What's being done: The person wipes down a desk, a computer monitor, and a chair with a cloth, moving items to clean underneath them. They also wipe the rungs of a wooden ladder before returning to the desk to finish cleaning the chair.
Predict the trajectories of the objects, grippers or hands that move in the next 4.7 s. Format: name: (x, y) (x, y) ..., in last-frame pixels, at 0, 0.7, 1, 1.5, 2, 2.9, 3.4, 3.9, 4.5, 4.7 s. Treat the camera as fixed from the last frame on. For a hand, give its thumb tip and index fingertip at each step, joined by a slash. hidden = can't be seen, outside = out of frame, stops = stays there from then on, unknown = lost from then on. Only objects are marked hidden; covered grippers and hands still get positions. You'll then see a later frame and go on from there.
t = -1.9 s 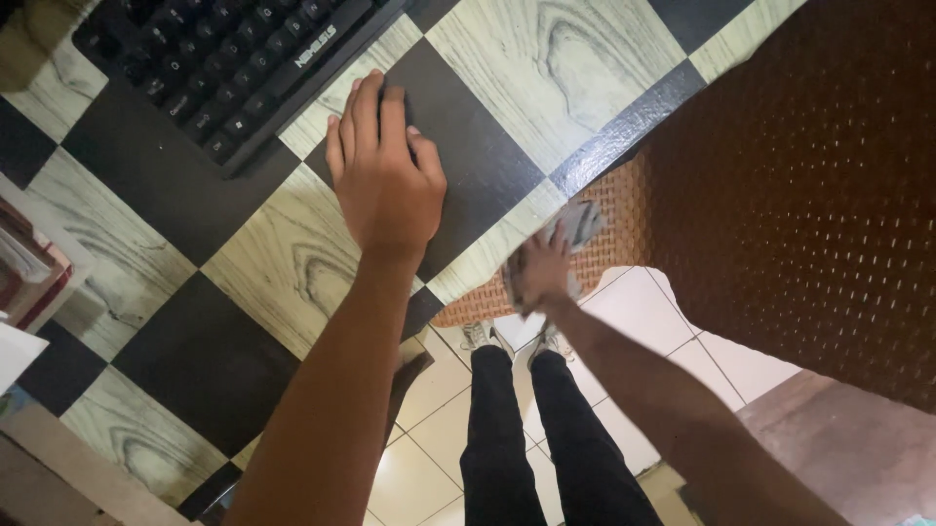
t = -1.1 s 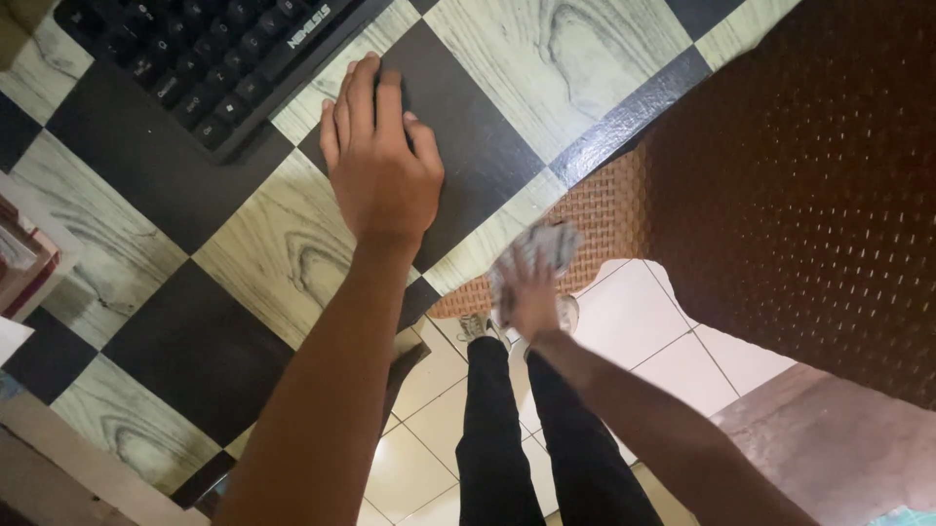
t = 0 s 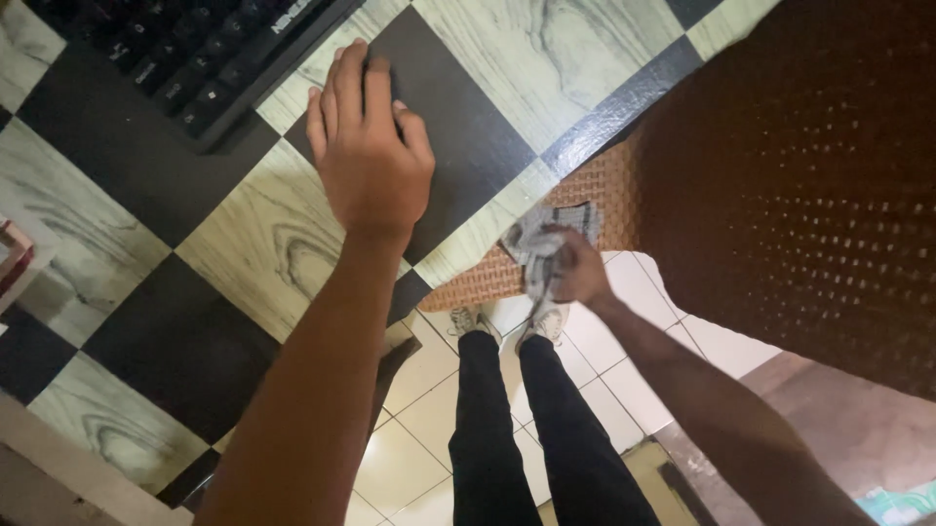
gray checkered cloth: (547, 245) (884, 298) outside outside outside (876, 205) (858, 172) (788, 193) (686, 215) (723, 254)
brown woven plastic chair: (695, 205) (695, 205) (695, 205) (719, 172) (683, 218) (685, 196) (682, 187) (696, 179) (626, 158) (631, 168)
left hand: (396, 108)/(384, 60) (381, 91)/(365, 39) (375, 69)/(351, 7) (363, 64)/outside (392, 93)/(346, 33) (920, 380)/(891, 269) (857, 327)/(861, 238) (831, 448)/(925, 310) (642, 358)/(655, 279) (603, 351)/(580, 271)
right hand: (562, 247)/(555, 228) outside outside outside outside (891, 188)/(887, 172) outside/(923, 64) (881, 101)/(849, 106) (762, 126)/(745, 121) (823, 150)/(758, 139)

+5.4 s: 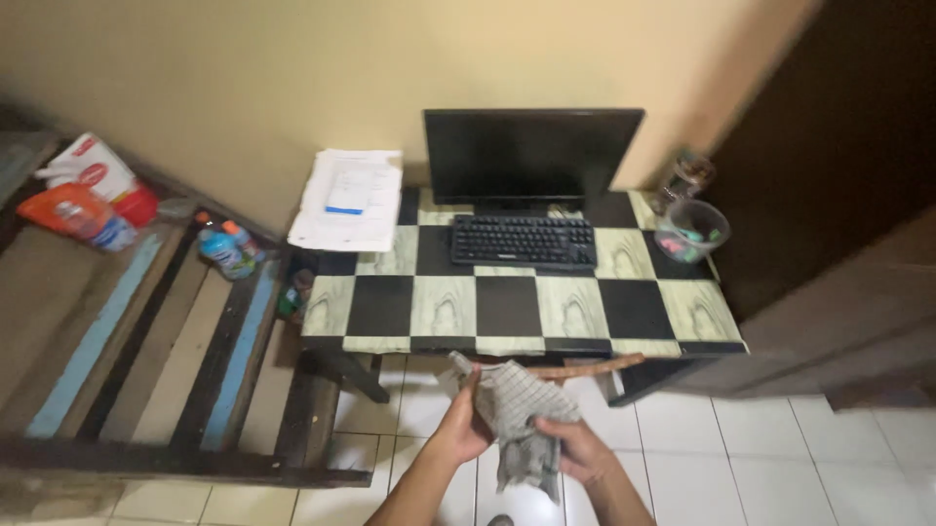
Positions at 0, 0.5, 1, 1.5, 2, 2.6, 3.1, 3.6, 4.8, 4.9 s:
gray checkered cloth: (519, 415) (408, 421) (313, 473) outside outside outside outside outside outside outside
left hand: (475, 367)/(512, 376) (380, 438)/(378, 418) outside outside outside outside outside outside outside outside
right hand: (536, 419)/(520, 397) (471, 499)/(467, 450) outside outside outside outside outside outside outside outside

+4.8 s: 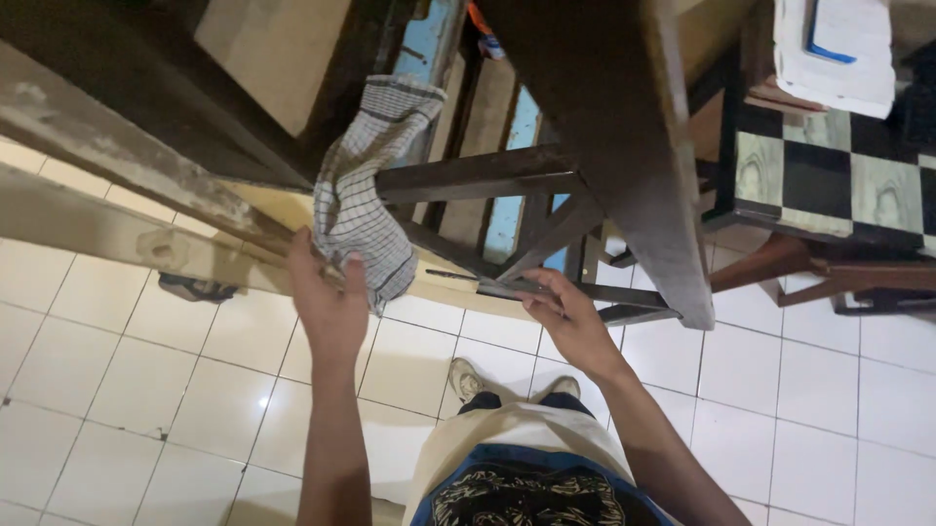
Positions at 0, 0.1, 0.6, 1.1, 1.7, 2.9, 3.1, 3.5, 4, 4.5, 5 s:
gray checkered cloth: (360, 193) (366, 202) (356, 170) (356, 170) hidden hidden hidden hidden hidden hidden hidden
brown woven plastic chair: (834, 270) (834, 270) (834, 270) (834, 270) (834, 270) (834, 270) outside outside outside outside outside
left hand: (356, 256)/(310, 226) (352, 256)/(318, 227) (528, 227)/(529, 208) (780, 278)/(791, 266) outside outside outside outside/(930, 321) outside/(923, 304) outside/(928, 294) outside
right hand: (528, 306)/(524, 278) (544, 308)/(542, 280) (695, 349)/(693, 323) (865, 470)/(864, 441) outside outside outside outside outside outside outside

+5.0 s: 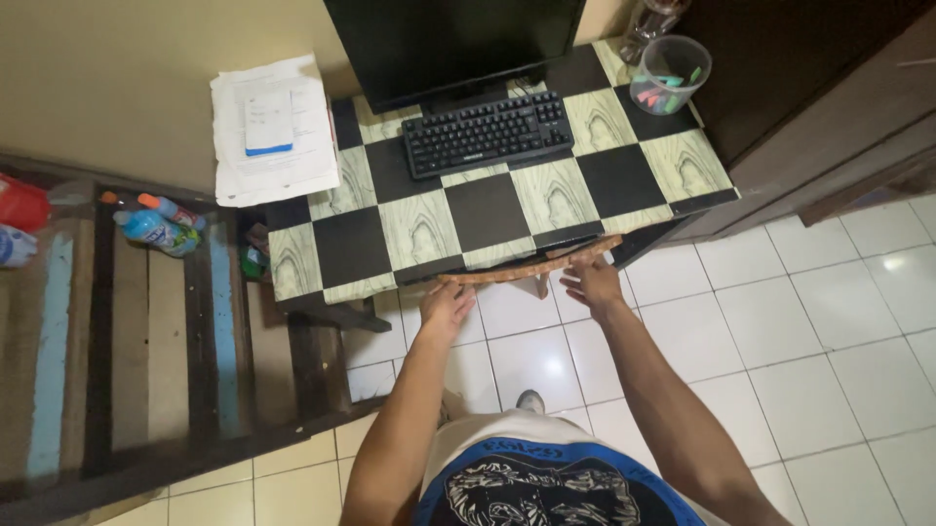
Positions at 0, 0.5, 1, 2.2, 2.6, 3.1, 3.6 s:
brown woven plastic chair: (526, 270) (511, 294) stops
left hand: (452, 279)/(456, 278) (411, 267)/(405, 249) (316, 294)/(322, 221) (328, 282)/(327, 208) (330, 280)/(329, 206) stops
right hand: (572, 259)/(571, 264) (541, 268)/(548, 232) (628, 256)/(607, 182) (659, 266)/(625, 185) stops

